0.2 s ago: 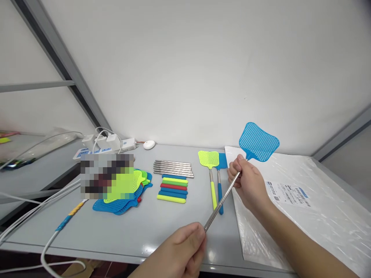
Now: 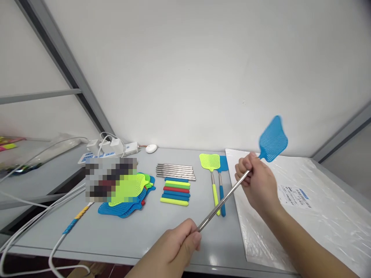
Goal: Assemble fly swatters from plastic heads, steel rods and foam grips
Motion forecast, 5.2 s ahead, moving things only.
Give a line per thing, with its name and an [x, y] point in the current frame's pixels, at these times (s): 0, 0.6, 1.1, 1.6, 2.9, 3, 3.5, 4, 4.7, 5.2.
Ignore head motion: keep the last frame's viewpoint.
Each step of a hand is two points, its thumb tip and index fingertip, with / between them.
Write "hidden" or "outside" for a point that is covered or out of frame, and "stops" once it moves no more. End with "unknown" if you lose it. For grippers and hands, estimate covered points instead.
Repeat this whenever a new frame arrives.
blue plastic swatter head: [273, 139] outside [324, 209] [266, 209] [310, 203] [301, 205] [285, 201] [266, 197] [340, 209] [346, 207]
telescopic steel rod with blue grip: [211, 215] [236, 207] [149, 226] [105, 219] [94, 209] [108, 207] [137, 199] [134, 204] [162, 198] [167, 197]
left hand: [202, 230]/[195, 252] [203, 209]/[201, 209] [149, 212]/[177, 210] [109, 203]/[128, 219] [165, 186]/[162, 217] [175, 186]/[171, 216] [205, 188]/[207, 217] [212, 194]/[211, 223] [198, 188]/[196, 214] [198, 188]/[195, 211]
right hand: [251, 151]/[251, 170] [325, 168]/[326, 189] [246, 191]/[235, 210] [226, 198]/[217, 205] [266, 201]/[258, 203] [265, 203]/[250, 202] [251, 203]/[238, 192] [259, 202]/[257, 205] [333, 214]/[304, 185] [334, 211]/[307, 181]

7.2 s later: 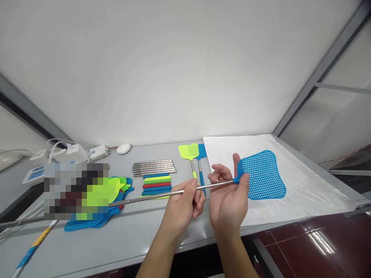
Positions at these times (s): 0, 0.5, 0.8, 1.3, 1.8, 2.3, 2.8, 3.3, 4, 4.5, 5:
blue plastic swatter head: [261, 175] [268, 184] [255, 175] [256, 166] [267, 155] [272, 157] [278, 159] [259, 183] [246, 181] [191, 143] [180, 151]
telescopic steel rod with blue grip: [119, 203] [137, 202] [140, 198] [146, 196] [172, 194] [195, 192] [202, 190] [156, 207] [184, 204] [192, 190] [185, 169]
left hand: [197, 179]/[196, 201] [174, 182]/[170, 206] [136, 182]/[140, 206] [114, 186]/[134, 200] [91, 202]/[108, 210] [71, 210]/[75, 230] [116, 196]/[117, 216] [77, 207]/[77, 228] [160, 202]/[158, 205] [190, 197]/[200, 205] [146, 196]/[146, 204]
right hand: [248, 174]/[235, 157] [232, 177]/[219, 190] [214, 180]/[209, 186] [239, 165]/[227, 176] [216, 175]/[209, 182] [239, 173]/[232, 184] [205, 185]/[195, 185] [244, 180]/[225, 170] [222, 179]/[200, 177] [185, 184]/[184, 177] [185, 173]/[186, 169]

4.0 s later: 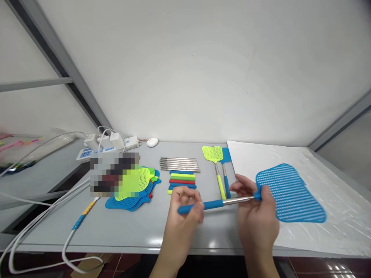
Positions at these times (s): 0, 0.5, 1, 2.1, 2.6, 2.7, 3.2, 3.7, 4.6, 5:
blue plastic swatter head: [290, 193] [221, 143] [205, 150] hidden [204, 155] stops
telescopic steel rod with blue grip: [219, 203] [223, 191] [212, 168] [212, 183] stops
lime green foam grip: [176, 192] [176, 192] [176, 192] [185, 199] [166, 191] [161, 192] [170, 196] [194, 207] [151, 224] [127, 234]
telescopic steel rod: [179, 158] [179, 158] [179, 158] [177, 159] [192, 135] [212, 143] [250, 204] [251, 216] [178, 201] [154, 207]
left hand: [199, 196]/[194, 199] [223, 198]/[232, 208] [177, 188]/[176, 196] [185, 202]/[186, 200] [169, 191]/[174, 186] [164, 190]/[171, 191] [164, 191]/[170, 191] [189, 201]/[190, 204] [130, 199]/[151, 206] [88, 212]/[123, 211]
right hand: [263, 186]/[237, 180] [218, 183]/[214, 177] [212, 173]/[212, 169] [180, 157]/[182, 160] [195, 145]/[197, 144] [204, 149]/[205, 149] [233, 196]/[231, 205] [221, 211]/[219, 215] [193, 172]/[183, 198] [169, 169]/[158, 199]

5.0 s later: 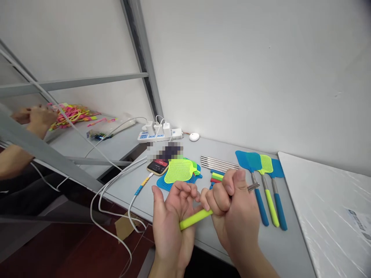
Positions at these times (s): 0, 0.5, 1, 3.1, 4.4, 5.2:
lime green foam grip: [197, 218] [217, 219] [230, 205] hidden hidden outside
telescopic steel rod: [226, 202] [242, 202] [266, 227] [210, 200] [274, 239] [254, 225]
lime green plastic swatter head: [180, 171] [180, 171] hidden outside outside [268, 175]
left hand: [159, 185]/[187, 194] [191, 185]/[204, 197] [208, 153]/[219, 170] [207, 205]/[215, 216] [263, 242]/[275, 232] [263, 220]/[266, 238]
right hand: [243, 168]/[230, 196] [256, 168]/[243, 183] [261, 233]/[252, 230] [335, 189]/[345, 193] outside [280, 198]/[270, 189]

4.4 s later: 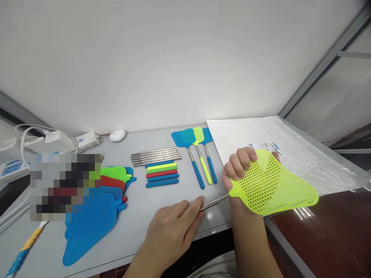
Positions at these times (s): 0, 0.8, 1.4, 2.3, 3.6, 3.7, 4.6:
lime green foam grip: hidden outside outside outside hidden [80, 263] hidden
telescopic steel rod: [204, 206] [175, 214] [172, 209] [192, 218] [256, 263] [267, 239] outside
lime green plastic swatter head: [272, 184] [179, 156] [184, 162] [232, 143] hidden hidden hidden
left hand: [197, 216]/[203, 200] [179, 204]/[190, 216] [178, 208]/[184, 218] [190, 217]/[199, 238] outside outside unknown
right hand: [277, 151]/[257, 165] [185, 175]/[181, 170] [172, 191]/[172, 190] [207, 181]/[200, 183] [281, 235]/[262, 243] [299, 234]/[278, 235] [370, 217]/[342, 218]

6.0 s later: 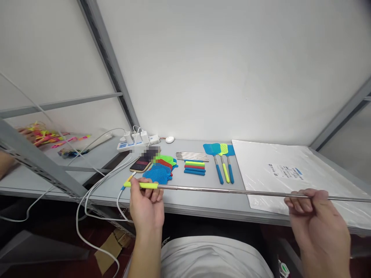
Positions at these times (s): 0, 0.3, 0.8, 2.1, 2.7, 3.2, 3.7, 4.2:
lime green foam grip: [141, 185] [171, 191] [147, 190] [182, 190] [210, 185] [235, 153] [227, 172] [225, 168]
telescopic steel rod: [252, 192] [267, 196] [221, 193] [206, 190] [210, 171] [232, 148] [225, 160] [224, 161]
lime green plastic swatter head: outside outside [346, 199] [252, 191] [211, 133] [225, 132] [220, 145] [219, 145]
left hand: [137, 177]/[146, 184] [167, 183]/[174, 189] [151, 183]/[159, 190] [185, 182]/[191, 186] [213, 195]/[216, 187] [227, 186]/[226, 175] [230, 183]/[229, 178] [229, 185]/[229, 179]
right hand: [312, 189]/[304, 196] [264, 192]/[258, 193] [298, 190]/[290, 196] [254, 189]/[251, 180] [204, 182]/[205, 185] [234, 154]/[235, 152] [229, 161]/[228, 158] [227, 167]/[226, 164]

